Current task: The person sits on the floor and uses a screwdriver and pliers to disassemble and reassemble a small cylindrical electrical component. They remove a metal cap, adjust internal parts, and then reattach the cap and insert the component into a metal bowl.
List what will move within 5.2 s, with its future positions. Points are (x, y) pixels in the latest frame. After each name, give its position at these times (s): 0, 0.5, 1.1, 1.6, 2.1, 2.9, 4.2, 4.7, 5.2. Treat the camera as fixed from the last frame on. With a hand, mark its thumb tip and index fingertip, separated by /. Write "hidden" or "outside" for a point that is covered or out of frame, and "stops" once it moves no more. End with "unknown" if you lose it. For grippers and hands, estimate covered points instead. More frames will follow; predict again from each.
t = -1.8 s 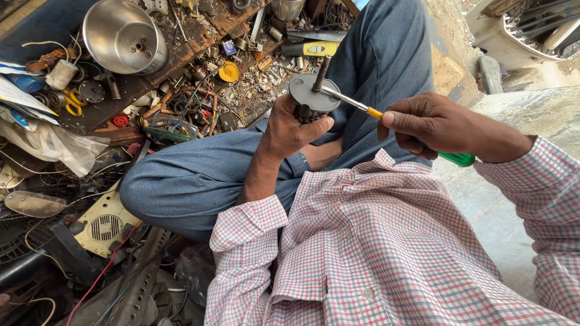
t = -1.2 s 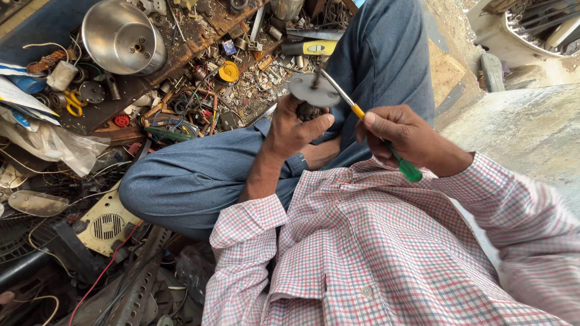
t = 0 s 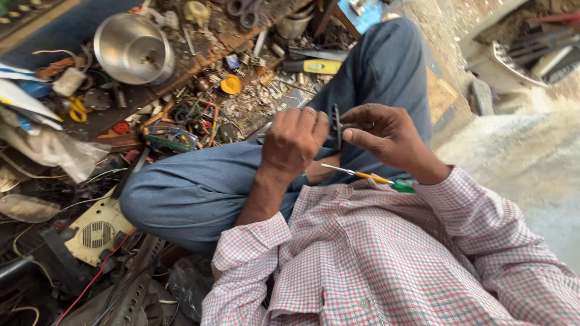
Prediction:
motor rotor with gray disc and shaft: (335, 127) (335, 125) (334, 125) (324, 107) (332, 122) (332, 132) hidden (330, 140) (334, 136)
left hand: (319, 125)/(319, 114) (315, 122)/(319, 116) (318, 119)/(314, 126) (333, 129)/(317, 101) (343, 143)/(336, 118) (301, 130)/(290, 111) (338, 146)/(332, 132) (317, 135)/(318, 124) (306, 129)/(304, 121)
right hand: (350, 133)/(347, 121) (346, 125)/(347, 119) (344, 126)/(343, 120) (333, 98)/(327, 95) (339, 119)/(342, 112) (336, 128)/(333, 118) (335, 146)/(328, 126) (334, 144)/(335, 134) (337, 139)/(339, 125)

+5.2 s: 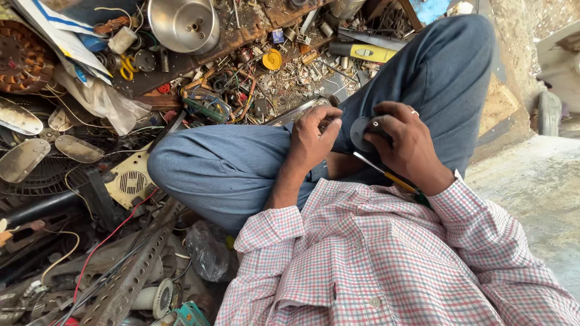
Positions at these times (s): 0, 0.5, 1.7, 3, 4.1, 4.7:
large metal scissors: hidden hidden hidden (371, 164) (347, 171) (333, 163)
right hand: (368, 136)/(373, 123) (369, 141)/(370, 131) (366, 144)/(367, 129) (387, 157)/(383, 153) (367, 165)/(357, 159) (365, 169)/(354, 115)

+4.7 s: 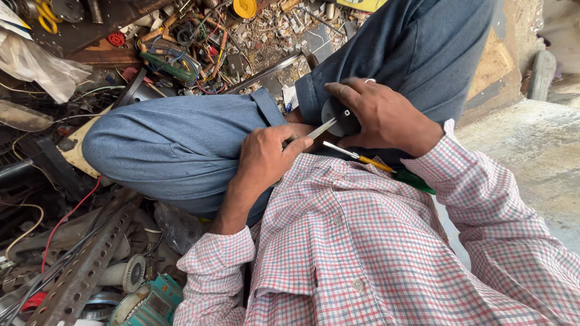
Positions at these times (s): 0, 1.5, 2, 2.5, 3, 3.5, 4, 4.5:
motor rotor with gray disc and shaft: (341, 116) (342, 116) (344, 117) (348, 116) (352, 116) stops
large metal scissors: (304, 139) (325, 126) (324, 127) (332, 125) (335, 126) (337, 126) (337, 122) (339, 119)
left hand: (310, 139)/(298, 140) (336, 129)/(311, 132) (341, 137)/(317, 129) (335, 136)/(320, 129) (343, 140)/(325, 130) (347, 139)/(327, 129) (333, 127)/(323, 126) (344, 124)/(330, 118)
right hand: (340, 145)/(330, 84) (356, 107)/(339, 92) (356, 124)/(342, 96) (358, 126)/(350, 103) (355, 133)/(353, 106) (356, 133)/(356, 101) (361, 128)/(353, 100) (364, 128)/(357, 102)

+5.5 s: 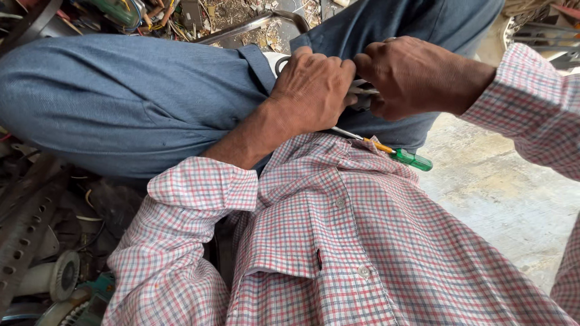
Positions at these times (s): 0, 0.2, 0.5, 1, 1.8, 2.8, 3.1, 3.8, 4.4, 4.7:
large metal scissors: (352, 90) (354, 90) (354, 88) (328, 61) (340, 68) (339, 85) (346, 85) (339, 90) (349, 88) (350, 88)
left hand: (356, 96)/(340, 80) (359, 98)/(342, 81) (360, 99)/(344, 78) (338, 104)/(309, 74) (344, 78)/(327, 71) (346, 94)/(329, 85) (355, 99)/(335, 84) (345, 102)/(324, 89) (353, 101)/(333, 88) (355, 102)/(333, 90)
right hand: (374, 104)/(368, 69) (376, 102)/(370, 70) (374, 98)/(368, 68) (374, 99)/(376, 69) (365, 91)/(374, 71) (367, 104)/(371, 64) (367, 101)/(368, 72) (369, 104)/(370, 67) (371, 101)/(370, 75) (368, 98)/(374, 72)

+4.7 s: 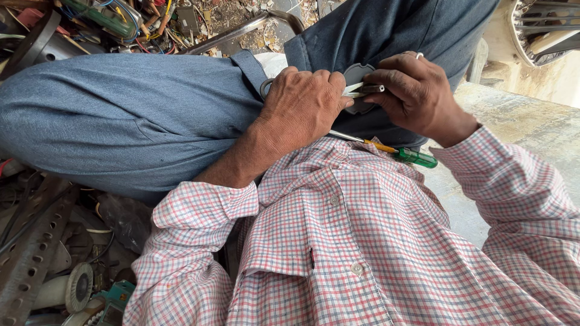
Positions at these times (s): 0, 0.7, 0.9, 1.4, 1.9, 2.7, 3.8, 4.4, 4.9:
large metal scissors: (345, 91) (330, 91) (329, 89) (333, 82) (331, 79) (344, 86) (333, 90) (337, 90) (319, 56)
left hand: (351, 105)/(329, 94) (343, 101)/(319, 92) (342, 95)/(316, 88) (348, 92)/(316, 85) (347, 86)/(319, 84) (347, 78)/(321, 86) (348, 106)/(326, 88) (350, 109)/(323, 88) (337, 80)/(320, 63)
right hand: (364, 100)/(369, 75) (364, 106)/(378, 62) (364, 106)/(370, 62) (357, 105)/(364, 76) (356, 101)/(366, 68) (354, 108)/(366, 75) (357, 98)/(371, 77) (359, 97)/(373, 76) (356, 102)/(367, 77)

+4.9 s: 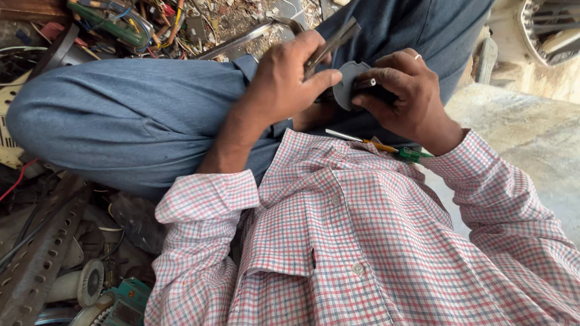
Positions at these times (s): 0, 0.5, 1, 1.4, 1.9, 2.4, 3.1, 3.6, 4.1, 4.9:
motor rotor with gray disc and shaft: (353, 86) (355, 83) (355, 84) (357, 89) (358, 86) (359, 90) (364, 83) (365, 84) (363, 83) (349, 86)
large metal scissors: (318, 56) (329, 58) (322, 65) (328, 66) (333, 62) (333, 62) (338, 57) (338, 61) (333, 62) hidden
left hand: (336, 79)/(319, 63) (343, 67)/(337, 64) (336, 76)/(337, 73) (344, 83)/(341, 73) (349, 78)/(343, 70) (349, 79)/(344, 68) (352, 78)/(345, 67) (352, 80)/(345, 69) (351, 76)/(343, 67) outside
right hand: (356, 100)/(365, 75) (357, 89)/(364, 76) (359, 91)/(365, 73) (365, 101)/(360, 87) (366, 96)/(359, 77) (366, 94)/(361, 83) (370, 95)/(383, 87) (386, 92)/(371, 77) (366, 97)/(372, 81) (348, 99)/(348, 84)

